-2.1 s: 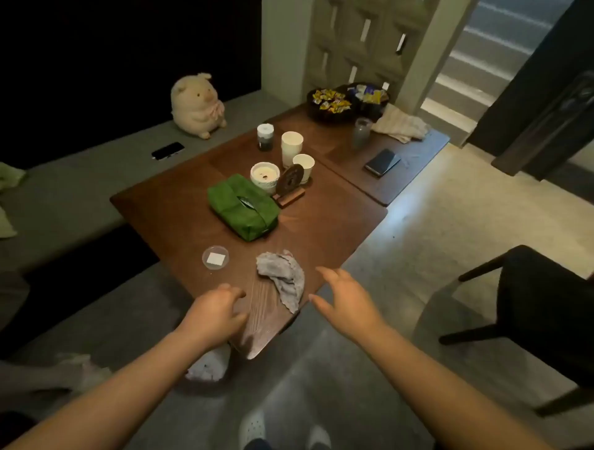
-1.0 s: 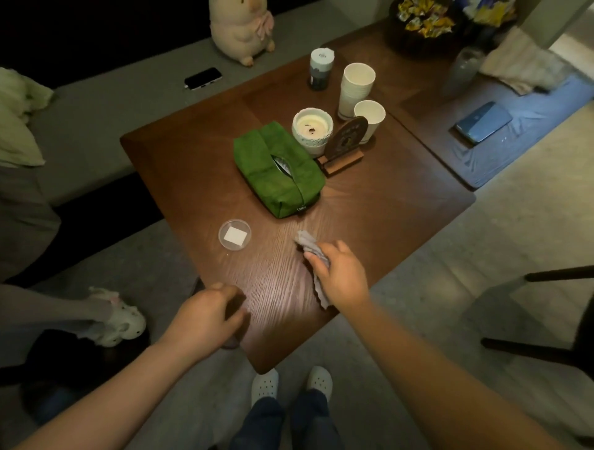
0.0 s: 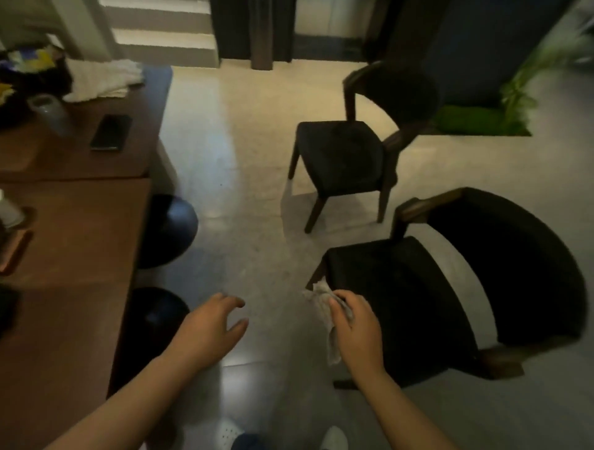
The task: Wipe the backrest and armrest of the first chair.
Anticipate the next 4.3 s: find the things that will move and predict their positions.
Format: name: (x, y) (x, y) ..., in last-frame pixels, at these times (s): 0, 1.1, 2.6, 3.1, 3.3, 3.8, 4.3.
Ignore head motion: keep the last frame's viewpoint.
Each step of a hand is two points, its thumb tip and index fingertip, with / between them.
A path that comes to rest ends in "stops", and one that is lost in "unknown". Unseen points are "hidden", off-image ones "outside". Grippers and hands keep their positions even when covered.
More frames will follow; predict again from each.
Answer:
small grey rag: (327, 311) (520, 340) (569, 340) (516, 343) (515, 350) (519, 364) (508, 359)
left hand: (250, 316)/(246, 295) (429, 314)/(430, 303) (571, 341)/(562, 333) (507, 334)/(506, 322) (510, 344)/(506, 332) (517, 362)/(507, 340) (498, 348)/(503, 339)
right hand: (331, 299)/(329, 293) (524, 340)/(521, 340) (574, 330)/(565, 335) (559, 385)/(546, 379) (532, 379)/(523, 372) (538, 381)/(525, 370) (531, 375)/(523, 370)

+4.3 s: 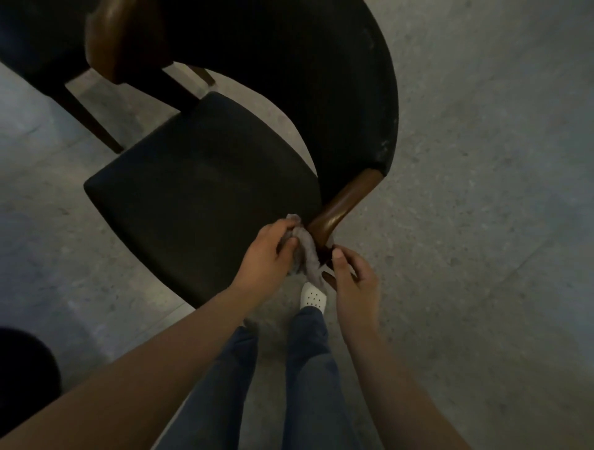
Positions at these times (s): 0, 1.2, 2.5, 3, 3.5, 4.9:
small grey rag: (304, 248) (304, 223) (307, 211) (297, 213) (340, 190) (371, 158)
left hand: (294, 235)/(299, 218) (306, 217)/(302, 203) (308, 207)/(317, 220) (296, 199)/(306, 205) (349, 187)/(341, 187) (387, 164)/(371, 151)
right hand: (339, 252)/(334, 245) (340, 248)/(329, 244) (345, 250)/(329, 245) (345, 251)/(331, 244) (345, 251)/(332, 243) (340, 240)/(323, 244)

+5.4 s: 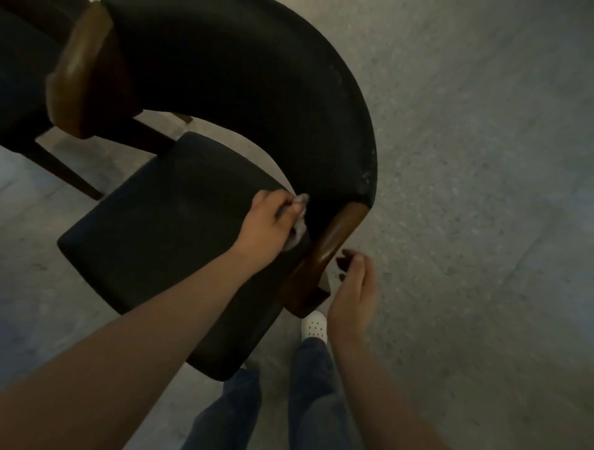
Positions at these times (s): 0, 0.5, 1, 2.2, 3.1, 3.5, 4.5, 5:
small grey rag: (296, 221) (324, 184) (358, 178) (305, 200) (306, 168) (324, 180) (288, 188) (363, 160)
left hand: (299, 205)/(303, 210) (331, 182)/(327, 163) (376, 183)/(367, 169) (305, 186)/(298, 185) (307, 160)/(304, 154) (322, 173)/(324, 172) (291, 181)/(288, 176) (371, 166)/(370, 147)
right hand: (357, 259)/(339, 255) (371, 222)/(358, 216) (400, 216)/(375, 210) (400, 214)/(380, 206) (371, 186)/(364, 180) (373, 186)/(367, 182) (352, 233)/(366, 215) (353, 234)/(364, 214)

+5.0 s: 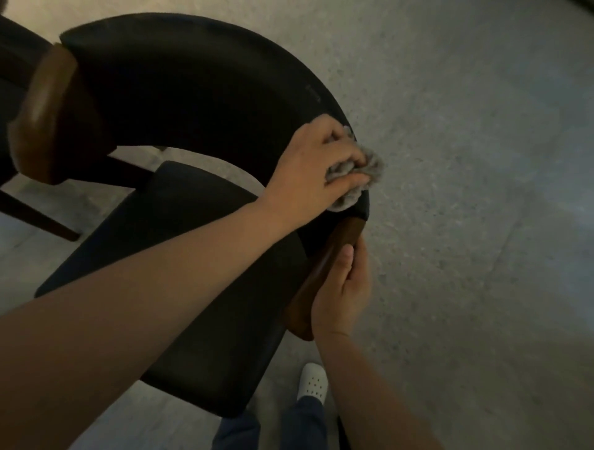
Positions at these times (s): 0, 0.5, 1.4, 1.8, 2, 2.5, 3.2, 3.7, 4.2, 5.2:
small grey rag: (353, 174) (321, 198) (319, 204) (296, 220) (289, 257) (304, 243) (360, 161) (299, 183) (354, 167) (282, 207)
left hand: (361, 179)/(357, 161) (321, 185)/(317, 186) (314, 197)/(314, 194) (293, 213)/(296, 209) (285, 244)/(286, 246) (306, 244)/(307, 238) (370, 165)/(361, 154) (300, 170)/(291, 166) (361, 151)/(346, 148) (279, 199)/(279, 195)

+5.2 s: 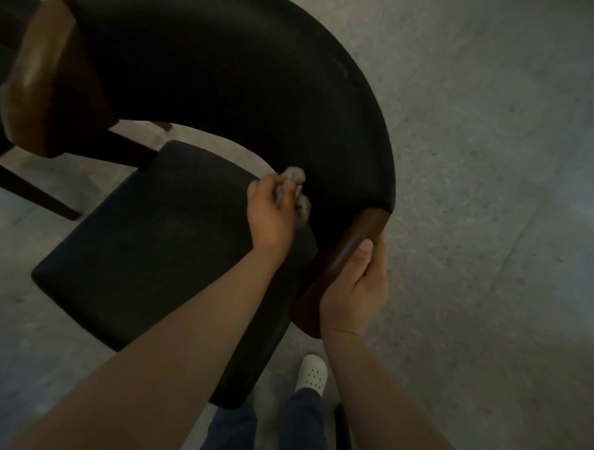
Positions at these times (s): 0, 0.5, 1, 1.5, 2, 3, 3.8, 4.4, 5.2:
small grey rag: (295, 195) (292, 196) (341, 137) (328, 130) (354, 138) (281, 206) (358, 116) (303, 162) (281, 157)
left hand: (292, 185)/(293, 182) (292, 181)/(289, 174) (349, 121)/(342, 112) (339, 116)/(330, 112) (350, 132)/(348, 130) (280, 194)/(272, 192) (363, 99)/(348, 104) (297, 147)/(297, 154) (278, 136)/(269, 129)
right hand: (369, 246)/(378, 222) (378, 239)/(380, 219) (410, 195)/(390, 182) (406, 194)/(387, 186) (405, 192)/(386, 186) (402, 189)/(381, 188) (400, 191)/(383, 186) (403, 192)/(384, 187) (415, 148)/(393, 142)

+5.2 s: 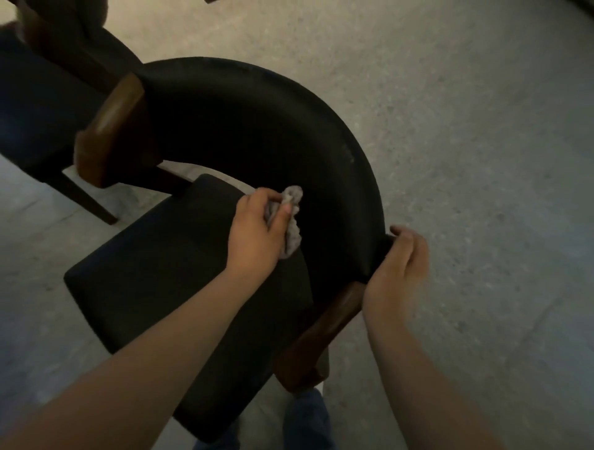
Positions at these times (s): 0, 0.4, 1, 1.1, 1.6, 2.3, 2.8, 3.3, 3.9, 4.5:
small grey rag: (287, 220) (322, 185) (316, 184) (308, 194) (315, 194) (303, 188) (357, 146) (303, 186) (278, 220) (348, 126)
left hand: (286, 203)/(281, 194) (325, 167)/(316, 162) (312, 169)/(308, 173) (304, 175)/(299, 179) (309, 179)/(312, 186) (297, 166)/(294, 172) (366, 135)/(351, 142) (297, 173)/(296, 178) (268, 208)/(268, 215) (351, 108)/(337, 117)
right hand: (406, 236)/(387, 226) (396, 208)/(377, 210) (395, 212)/(377, 209) (394, 211)/(376, 209) (394, 212)/(375, 210) (394, 208)/(375, 213) (402, 191)/(373, 214) stops

